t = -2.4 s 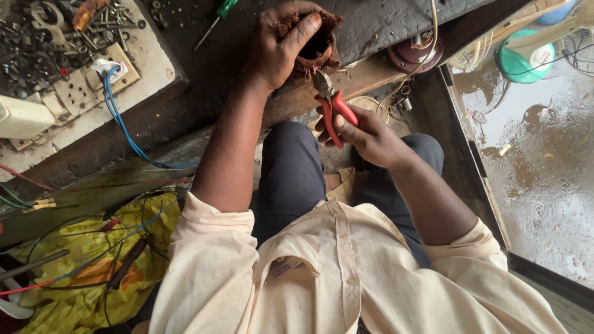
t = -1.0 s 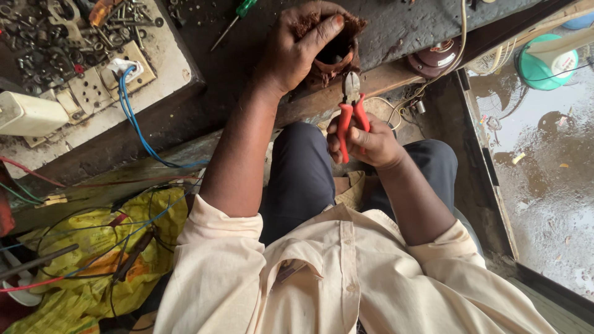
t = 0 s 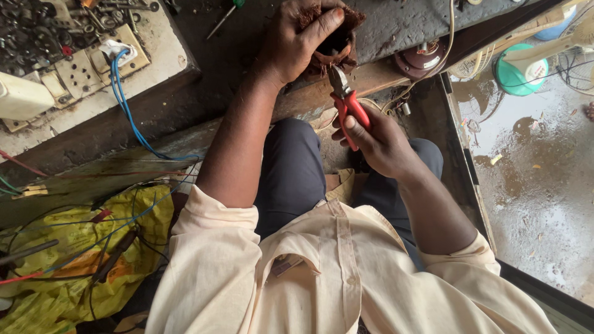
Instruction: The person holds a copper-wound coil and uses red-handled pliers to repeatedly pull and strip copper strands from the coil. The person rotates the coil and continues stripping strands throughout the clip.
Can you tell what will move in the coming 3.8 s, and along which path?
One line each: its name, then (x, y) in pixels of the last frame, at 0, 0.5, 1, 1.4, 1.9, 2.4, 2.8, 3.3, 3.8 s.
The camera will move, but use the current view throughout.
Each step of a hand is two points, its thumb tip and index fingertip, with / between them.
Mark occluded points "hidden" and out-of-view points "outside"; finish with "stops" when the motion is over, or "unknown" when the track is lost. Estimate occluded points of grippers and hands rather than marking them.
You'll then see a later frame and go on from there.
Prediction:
copper-wound motor coil: (333, 41) (336, 43) (339, 47) (338, 40) (339, 35) (341, 39) (347, 41) (351, 32) (347, 30)
red-handled pliers: (346, 100) (348, 100) (351, 100) (347, 99) (354, 95) (353, 98) (352, 110) (362, 99) (355, 133)
left hand: (337, 13)/(345, 12) (341, 14)/(346, 16) (345, 17)/(350, 20) (342, 11)/(348, 12) (338, 5)/(345, 9) (344, 2)/(353, 4) (355, 8)/(365, 10) (352, 6)/(364, 10) (346, 2)/(341, 11)
right hand: (347, 122)/(338, 111) (340, 120)/(335, 110) (346, 117)/(342, 112) (346, 119)/(338, 112) (346, 119)/(350, 107) (361, 122)/(350, 103) (341, 116)/(328, 92) (368, 133)/(355, 109) (355, 161)/(348, 145)

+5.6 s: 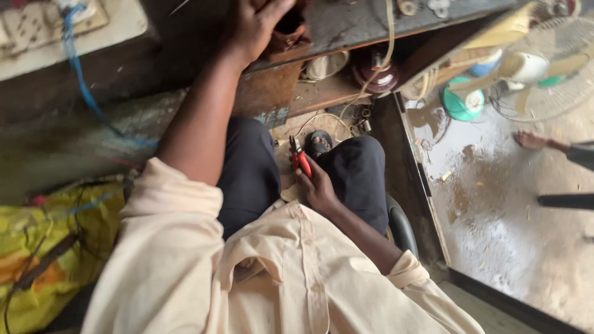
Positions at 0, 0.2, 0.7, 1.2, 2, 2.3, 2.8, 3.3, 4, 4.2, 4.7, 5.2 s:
copper-wound motor coil: (290, 28) (326, 69) (416, 160) (416, 170) (418, 170) (407, 174) (397, 168) (394, 170) stops
red-handled pliers: (300, 157) (331, 164) (406, 208) (410, 208) (409, 211) (408, 208) (396, 200) (388, 204) (386, 199) (388, 200) (396, 201) (390, 200)
left hand: outside/(279, 6) (327, 41)/(329, 47) (423, 142)/(421, 143) (424, 156)/(425, 157) (411, 149)/(421, 160) (397, 156)/(407, 164) (395, 153)/(396, 159) (388, 148)/(396, 160) (379, 146)/(390, 157) (378, 145)/(391, 156) (387, 147)/(395, 159) (382, 146)/(392, 160)
right hand: (296, 172)/(297, 153) (325, 177)/(328, 158) (403, 224)/(406, 204) (407, 222)/(409, 205) (400, 225)/(395, 212) (402, 218)/(395, 214) (387, 209)/(383, 205) (377, 211)/(377, 204) (378, 207)/(377, 198) (385, 207)/(377, 203) (396, 208)/(385, 207) (383, 207)/(378, 206)

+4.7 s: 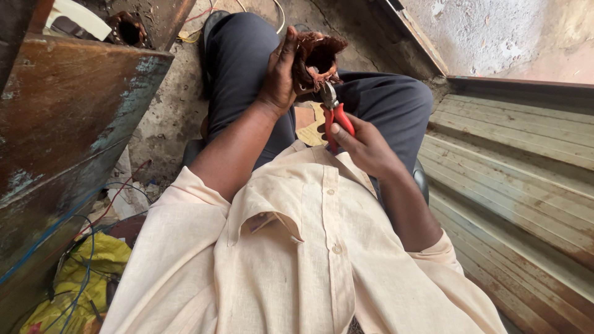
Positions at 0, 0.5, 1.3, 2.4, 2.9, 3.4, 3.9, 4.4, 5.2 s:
copper-wound motor coil: (318, 62) (314, 63) (309, 59) (308, 59) (310, 64) (307, 59) (306, 55) (303, 58) (294, 22)
red-handled pliers: (334, 110) (328, 109) (319, 106) (324, 104) (330, 109) (324, 105) (317, 102) (308, 101) (307, 78)
left hand: (288, 33)/(318, 37) (283, 33)/(315, 39) (280, 35)/(302, 36) (277, 32)/(298, 30) (284, 34)/(306, 39) (278, 30)/(307, 39) (275, 30)/(302, 33) (275, 33)/(300, 35) (270, 4)/(288, 15)
right hand: (332, 126)/(324, 122) (318, 126)/(316, 124) (309, 123)/(304, 115) (322, 119)/(314, 108) (327, 122)/(317, 114) (317, 119)/(309, 120) (304, 119)/(304, 114) (304, 108)/(305, 99) (299, 106)/(296, 109)

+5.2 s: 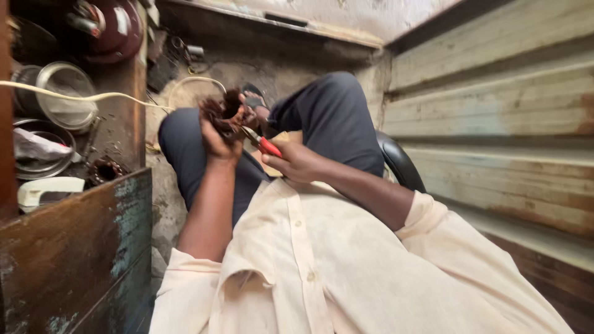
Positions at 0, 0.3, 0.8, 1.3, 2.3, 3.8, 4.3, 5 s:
copper-wound motor coil: (229, 116) (230, 131) (230, 128) (231, 126) (229, 131) (238, 129) stops
red-handled pliers: (263, 143) (257, 153) (260, 150) (262, 150) (255, 156) (263, 154) stops
right hand: (268, 166)/(270, 169) (257, 169)/(259, 165) (259, 165)/(261, 159) (262, 165)/(264, 159) (254, 170)/(261, 175) (262, 166)/(261, 165) (264, 166)/(261, 163) (264, 170)/(260, 172)

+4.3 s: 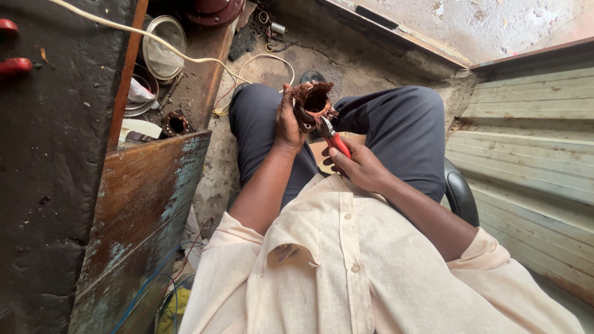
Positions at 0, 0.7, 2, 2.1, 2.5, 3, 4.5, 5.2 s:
copper-wound motor coil: (314, 104) (312, 107) (313, 108) (312, 107) (312, 110) (301, 106) (305, 105) (312, 107)
right hand: (331, 152)/(324, 146) (328, 156)/(321, 155) (335, 154)/(326, 154) (336, 155)/(328, 153) (332, 160)/(333, 157) (323, 159)/(319, 148) (328, 149)/(321, 150) (347, 144)/(333, 145)

